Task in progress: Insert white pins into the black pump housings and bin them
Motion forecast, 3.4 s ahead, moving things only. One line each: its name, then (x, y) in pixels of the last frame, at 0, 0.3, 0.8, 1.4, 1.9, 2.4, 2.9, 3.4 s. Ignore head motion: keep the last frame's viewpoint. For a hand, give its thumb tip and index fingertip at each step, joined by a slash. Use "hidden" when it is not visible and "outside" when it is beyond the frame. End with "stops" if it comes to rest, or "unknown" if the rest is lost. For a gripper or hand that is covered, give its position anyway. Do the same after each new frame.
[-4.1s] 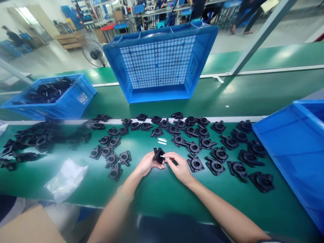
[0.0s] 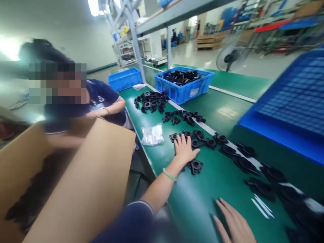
black pump housing: (203, 149) (203, 149) (211, 157) (224, 160) (252, 211) (252, 210) (256, 214) (249, 193)
small white pin: (260, 209) (260, 209) (260, 209) (261, 207) (249, 211) (248, 212) (248, 214) hidden
left hand: (201, 150)/(189, 137) (211, 160)/(201, 145) (214, 162)/(216, 152) (220, 159)/(218, 157) (248, 200)/(244, 204) (248, 199)/(241, 202) (253, 205)/(242, 203) (242, 195)/(236, 186)

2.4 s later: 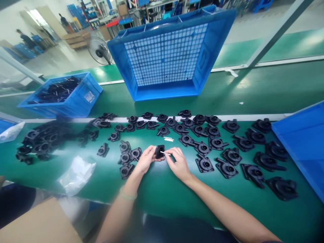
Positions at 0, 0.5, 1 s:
black pump housing: (159, 152) (161, 153) (150, 147)
left hand: (157, 147)/(158, 150) (159, 148)/(158, 151) (152, 150)/(148, 147)

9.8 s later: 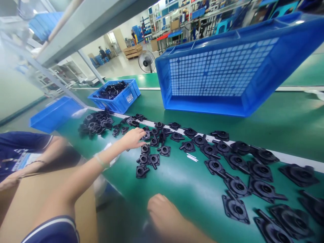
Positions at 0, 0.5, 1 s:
handful of black pump housings: (154, 140) (161, 137) (163, 141)
left hand: (147, 143)/(148, 135) (162, 141)/(167, 136) (161, 145)/(159, 143)

